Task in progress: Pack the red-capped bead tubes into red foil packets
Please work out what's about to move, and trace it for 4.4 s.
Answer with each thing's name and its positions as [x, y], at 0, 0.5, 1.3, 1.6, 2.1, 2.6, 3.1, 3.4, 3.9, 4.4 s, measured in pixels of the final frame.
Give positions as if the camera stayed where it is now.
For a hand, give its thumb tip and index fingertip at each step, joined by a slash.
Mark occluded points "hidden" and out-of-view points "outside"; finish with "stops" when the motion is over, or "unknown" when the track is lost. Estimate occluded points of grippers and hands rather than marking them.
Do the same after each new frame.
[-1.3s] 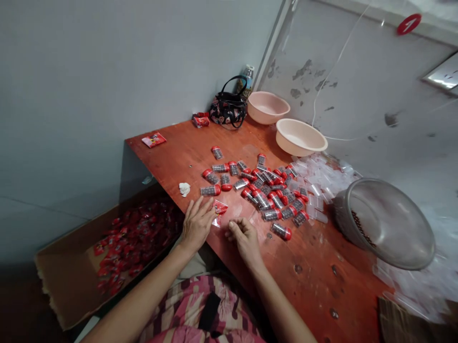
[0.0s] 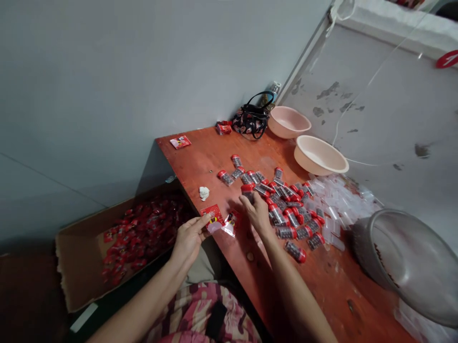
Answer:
red foil packet: [212, 218] [224, 221] [226, 217] [228, 216] [231, 217] [241, 221] [243, 221] [242, 221] [242, 226] hidden
red-capped bead tube: [248, 194] [245, 213] [238, 237] [243, 236] [243, 236] [245, 236] [247, 235] [246, 235] [246, 239] hidden
left hand: [211, 217]/[211, 218] [227, 224]/[228, 224] [228, 219]/[228, 220] [229, 218]/[229, 219] [234, 219]/[234, 221] [241, 223]/[242, 228] [245, 232]/[246, 240] [246, 234]/[246, 238] [249, 240]/[249, 245] [227, 232]/[225, 216]
right hand: [242, 197]/[244, 200] [232, 217]/[234, 215] [236, 245]/[234, 241] [240, 243]/[238, 245] [241, 244]/[239, 243] [240, 244]/[238, 244] [245, 242]/[241, 248] [243, 241]/[242, 245] [248, 243]/[249, 244] [253, 237]/[251, 242]

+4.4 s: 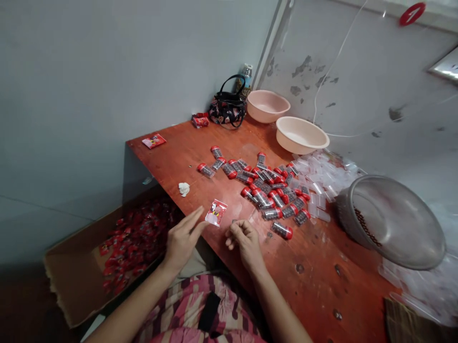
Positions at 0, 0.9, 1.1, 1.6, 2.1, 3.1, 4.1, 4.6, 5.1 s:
red foil packet: [216, 212] [214, 219] [207, 216] [188, 206] [198, 204] [210, 204] [211, 204] [212, 209] [196, 215]
red-capped bead tube: [206, 171] [206, 171] [206, 171] [214, 173] [211, 218] [217, 218] [217, 217] [216, 221] [205, 223]
left hand: [206, 224]/[204, 209] [212, 217]/[215, 214] [207, 215]/[207, 223] [187, 204]/[188, 204] [197, 201]/[198, 200] [214, 214]/[216, 220] unknown
right hand: [233, 224]/[233, 229] [219, 210]/[221, 201] [211, 190]/[212, 189] [213, 181]/[214, 185] [211, 229]/[209, 233] [216, 226]/[213, 233] [220, 225]/[216, 232] [218, 225]/[215, 232] [214, 225]/[219, 225]

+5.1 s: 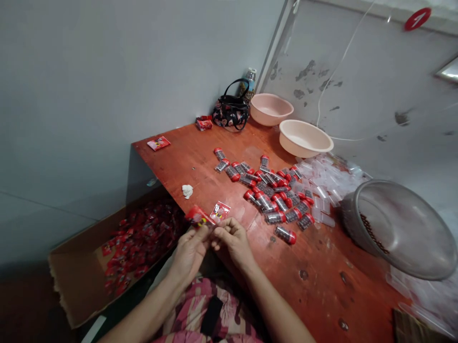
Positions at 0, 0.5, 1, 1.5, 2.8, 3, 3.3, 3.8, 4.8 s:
red foil packet: [220, 212] [221, 214] [222, 215] [214, 214] [205, 204] [210, 200] [212, 199] stops
red-capped bead tube: [233, 173] [233, 173] [233, 173] [232, 171] [216, 218] stops
left hand: [201, 224]/[208, 225] [221, 218]/[224, 208] [218, 219]/[219, 204] [214, 213]/[214, 217] [205, 202]/[206, 202] [214, 206]/[214, 205] [217, 208]/[217, 212] [218, 209]/[220, 211] [220, 211]/[221, 212]
right hand: [218, 228]/[222, 228] [232, 223]/[232, 227] [229, 208]/[232, 201] [234, 172]/[229, 169] [223, 225]/[219, 235] [225, 225]/[220, 230] stops

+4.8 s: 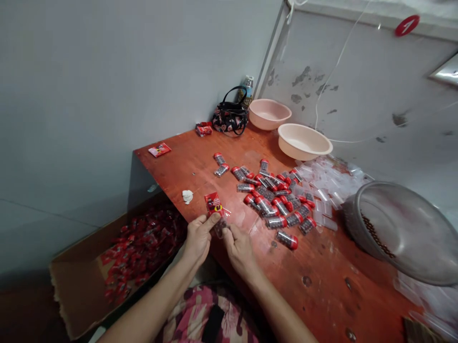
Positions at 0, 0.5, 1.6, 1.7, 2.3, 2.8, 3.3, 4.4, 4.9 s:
red foil packet: [213, 205] [216, 215] hidden hidden hidden hidden hidden hidden hidden
red foil packet: hidden hidden [223, 218] [223, 220] [220, 219] [211, 211] [208, 215] [203, 207] [211, 205]
red-capped bead tube: [221, 170] [221, 170] [221, 170] [221, 170] [221, 170] [221, 170] [221, 169] [217, 222] [220, 221]
left hand: [219, 215]/[220, 217] [223, 228]/[229, 233] [221, 217]/[225, 212] [221, 218]/[225, 212] [214, 216]/[215, 201] [193, 200]/[191, 187] [207, 213]/[203, 222] [203, 205]/[203, 207] [215, 212]/[218, 215]
right hand: [226, 229]/[222, 237] [226, 227]/[228, 237] [233, 218]/[234, 226] [231, 217]/[232, 226] [227, 210]/[231, 202] [219, 204]/[221, 198] [218, 172]/[223, 179] [216, 230]/[217, 225] [221, 230]/[222, 227]

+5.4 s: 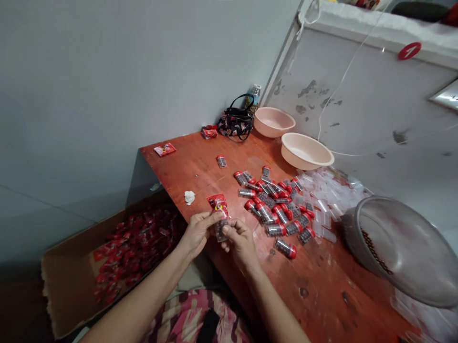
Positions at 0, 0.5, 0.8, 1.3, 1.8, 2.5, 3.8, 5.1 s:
red foil packet: [218, 207] [222, 217] [224, 222] [214, 204] [217, 207] [217, 210] hidden hidden
red foil packet: hidden hidden hidden hidden hidden hidden [221, 222] [193, 202]
red-capped bead tube: [222, 227] [221, 236] [226, 243] [221, 221] [223, 225] [223, 226] hidden hidden
red-capped bead tube: [221, 161] [221, 161] [221, 161] [221, 161] [221, 161] [221, 161] [221, 161] [214, 208]
left hand: [223, 215]/[224, 220] [225, 227]/[223, 232] [231, 233]/[223, 242] [215, 210]/[219, 214] [220, 217]/[223, 219] [224, 219]/[225, 221] [218, 225]/[223, 215] [194, 204]/[193, 203]
right hand: [225, 227]/[225, 229] [234, 212]/[233, 205] [225, 206]/[226, 212] [228, 230]/[227, 227] [228, 232]/[228, 231] [228, 233]/[229, 233] [231, 223]/[234, 215] [219, 216]/[224, 216]

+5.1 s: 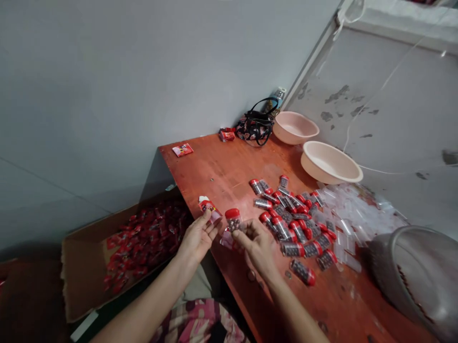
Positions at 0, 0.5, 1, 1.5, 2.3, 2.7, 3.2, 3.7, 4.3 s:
red foil packet: [210, 210] [233, 221] [240, 221] [240, 220] [242, 224] [239, 224] [240, 225] [238, 229] [172, 228]
red-capped bead tube: [233, 222] [242, 242] [245, 243] [247, 243] [247, 247] [246, 248] [249, 249] [244, 247] [175, 235]
left hand: [210, 213]/[210, 211] [234, 224]/[234, 226] [244, 232]/[246, 235] [247, 231]/[248, 235] [247, 235]/[249, 240] [245, 237]/[254, 240] [244, 237]/[251, 244] [241, 241]/[244, 245] [176, 245]/[179, 239]
right hand: [237, 231]/[242, 231] [243, 255]/[247, 254] [246, 256]/[247, 255] [247, 251]/[249, 252] [248, 250]/[250, 251] [247, 253]/[249, 254] [248, 252]/[252, 254] [247, 255]/[244, 247] [268, 249]/[273, 232]

